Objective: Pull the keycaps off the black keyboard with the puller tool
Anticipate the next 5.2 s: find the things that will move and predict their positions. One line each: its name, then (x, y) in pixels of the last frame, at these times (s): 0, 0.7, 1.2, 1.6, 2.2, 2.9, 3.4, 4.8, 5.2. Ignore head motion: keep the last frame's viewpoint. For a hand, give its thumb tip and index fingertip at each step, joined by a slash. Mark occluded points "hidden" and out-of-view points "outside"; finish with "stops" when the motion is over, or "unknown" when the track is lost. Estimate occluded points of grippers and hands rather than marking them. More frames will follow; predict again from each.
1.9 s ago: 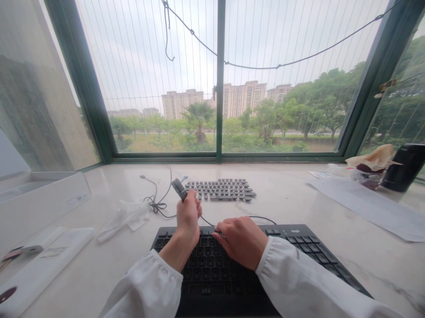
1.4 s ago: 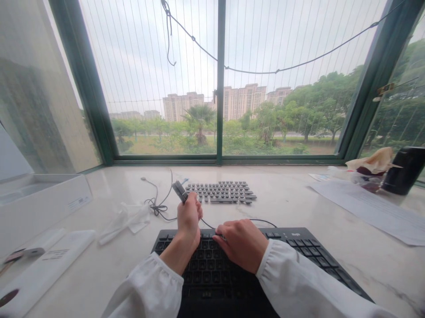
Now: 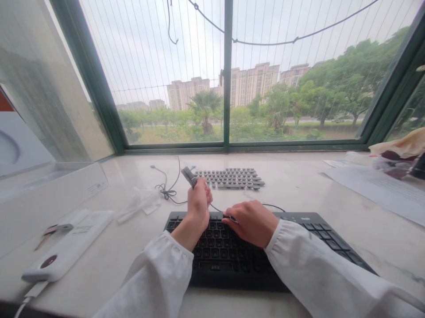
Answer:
dark keycap puller with brush end: (192, 179) (207, 182) (207, 182) (209, 183) (204, 184) (202, 183) (195, 186) (200, 187) (201, 186)
left hand: (208, 179)/(201, 188) (222, 182)/(213, 192) (221, 183)/(216, 193) (221, 183)/(217, 195) (220, 185)/(215, 195) (219, 186)/(212, 197) (213, 186)/(204, 196) (216, 187)/(213, 199) (216, 186)/(214, 198)
right hand: (224, 219)/(232, 222) (226, 218)/(230, 222) (226, 217)/(230, 222) (225, 218)/(228, 219) (225, 218)/(229, 220) (225, 216)/(228, 218) (223, 217)/(224, 215) (224, 217)/(220, 216) (223, 217)/(220, 215)

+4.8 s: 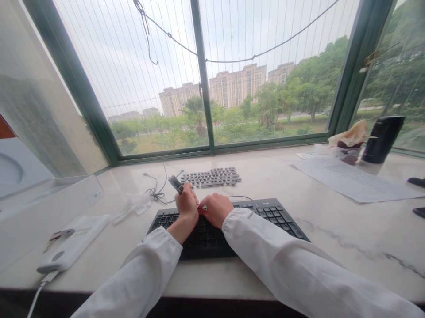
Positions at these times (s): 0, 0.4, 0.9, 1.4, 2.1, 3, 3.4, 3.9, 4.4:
dark keycap puller with brush end: (178, 186) (179, 186) (182, 184) (184, 183) (176, 187) (167, 180) (189, 181) (193, 181) (189, 184)
left hand: (192, 185)/(190, 195) (192, 185)/(191, 194) (194, 184)/(192, 194) (196, 184)/(192, 194) (190, 185)/(185, 194) (182, 179)/(179, 188) (194, 180)/(190, 191) (203, 185)/(195, 193) (186, 187)/(185, 193)
right hand: (201, 210)/(199, 209) (200, 209)/(199, 209) (200, 209)/(200, 209) (202, 209)/(204, 210) (199, 210)/(201, 208) (198, 209)/(200, 206) (206, 192)/(207, 190) (208, 190)/(210, 187) (213, 190)/(214, 186)

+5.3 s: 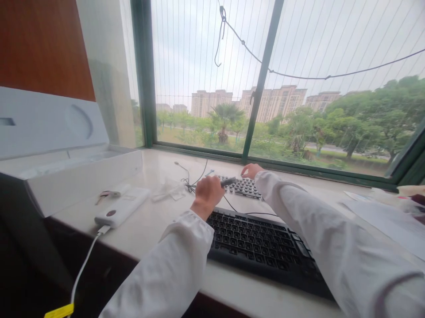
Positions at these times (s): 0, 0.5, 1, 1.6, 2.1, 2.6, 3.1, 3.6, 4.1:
dark keycap puller with brush end: (226, 183) (229, 184) (229, 184) (229, 184) (228, 185) (228, 184) (228, 181) (216, 169) (224, 176)
left hand: (219, 185)/(216, 186) (221, 186)/(218, 188) (222, 185)/(218, 188) (222, 186)/(218, 188) (222, 186)/(219, 188) (222, 185)/(219, 188) (224, 183)/(222, 186) (231, 172)/(224, 182) (239, 174)/(233, 183)
right hand: (242, 177)/(243, 175) (241, 179)/(240, 177) (241, 180)/(241, 178) (241, 179)/(242, 177) (241, 180)/(241, 178) (242, 175)/(244, 174) (243, 204)/(244, 203) (240, 209)/(241, 205) (239, 208)/(233, 215)

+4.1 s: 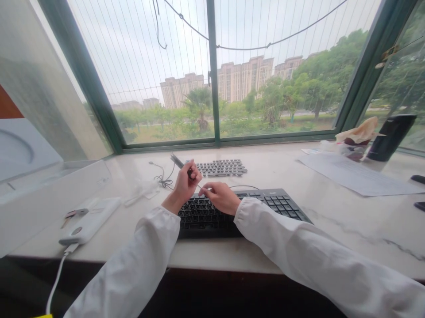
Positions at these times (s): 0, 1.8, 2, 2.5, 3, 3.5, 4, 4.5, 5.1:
dark keycap puller with brush end: (181, 165) (191, 169) (187, 170) (182, 171) (175, 176) (179, 172) (180, 171) (182, 170) (185, 169)
left hand: (195, 160)/(192, 169) (203, 170)/(200, 178) (201, 172)/(197, 179) (196, 171)/(190, 180) (189, 171)/(184, 182) (194, 172)/(188, 180) (196, 171)/(189, 178) (198, 172)/(191, 179) (199, 171)/(193, 180)

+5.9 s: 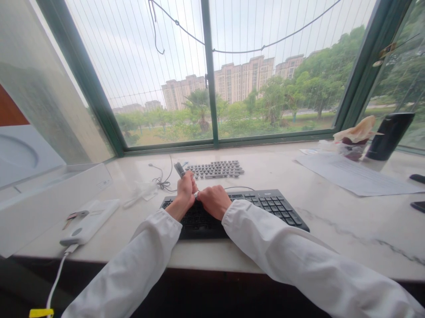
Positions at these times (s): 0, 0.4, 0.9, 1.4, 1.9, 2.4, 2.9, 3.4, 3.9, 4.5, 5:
dark keycap puller with brush end: (181, 171) (174, 177) (175, 177) (171, 180) (176, 176) (182, 172) (183, 171) (180, 173) (179, 173) (179, 166) (198, 177)
small black keycap: hidden hidden hidden hidden hidden hidden hidden hidden hidden (197, 195) (210, 175)
left hand: (194, 173)/(187, 180) (188, 173)/(183, 181) (188, 175)/(186, 184) (185, 175)/(181, 182) (189, 174)/(185, 182) (194, 172)/(188, 180) (195, 173)/(189, 180) (193, 173)/(188, 181) (191, 171)/(186, 180) (189, 165)/(188, 176) (204, 180)/(204, 175)
right hand: (202, 197)/(204, 201) (201, 197)/(204, 198) (202, 197)/(204, 199) (201, 197)/(204, 199) (201, 197)/(202, 199) (200, 197)/(203, 198) (201, 196)/(204, 198) (201, 197)/(204, 197) (200, 197)/(203, 196) (198, 196)/(201, 194) (209, 176)/(211, 181)

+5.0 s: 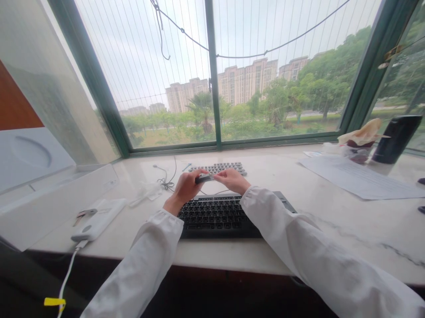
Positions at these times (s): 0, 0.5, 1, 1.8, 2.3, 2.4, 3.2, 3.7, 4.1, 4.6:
dark keycap puller with brush end: (202, 178) (204, 182) (204, 181) (193, 173) stops
small black keycap: (213, 176) (214, 178) (214, 176) (219, 174) (211, 160) (211, 160) (214, 165) stops
left hand: (207, 181)/(207, 176) (210, 186)/(210, 179) (209, 183)/(209, 177) (191, 176)/(189, 180) stops
right hand: (212, 177)/(214, 182) (211, 178)/(215, 185) (212, 178)/(213, 180) (218, 175)/(220, 175) (211, 162)/(213, 159) (210, 162)/(212, 159) (213, 165)/(213, 163) stops

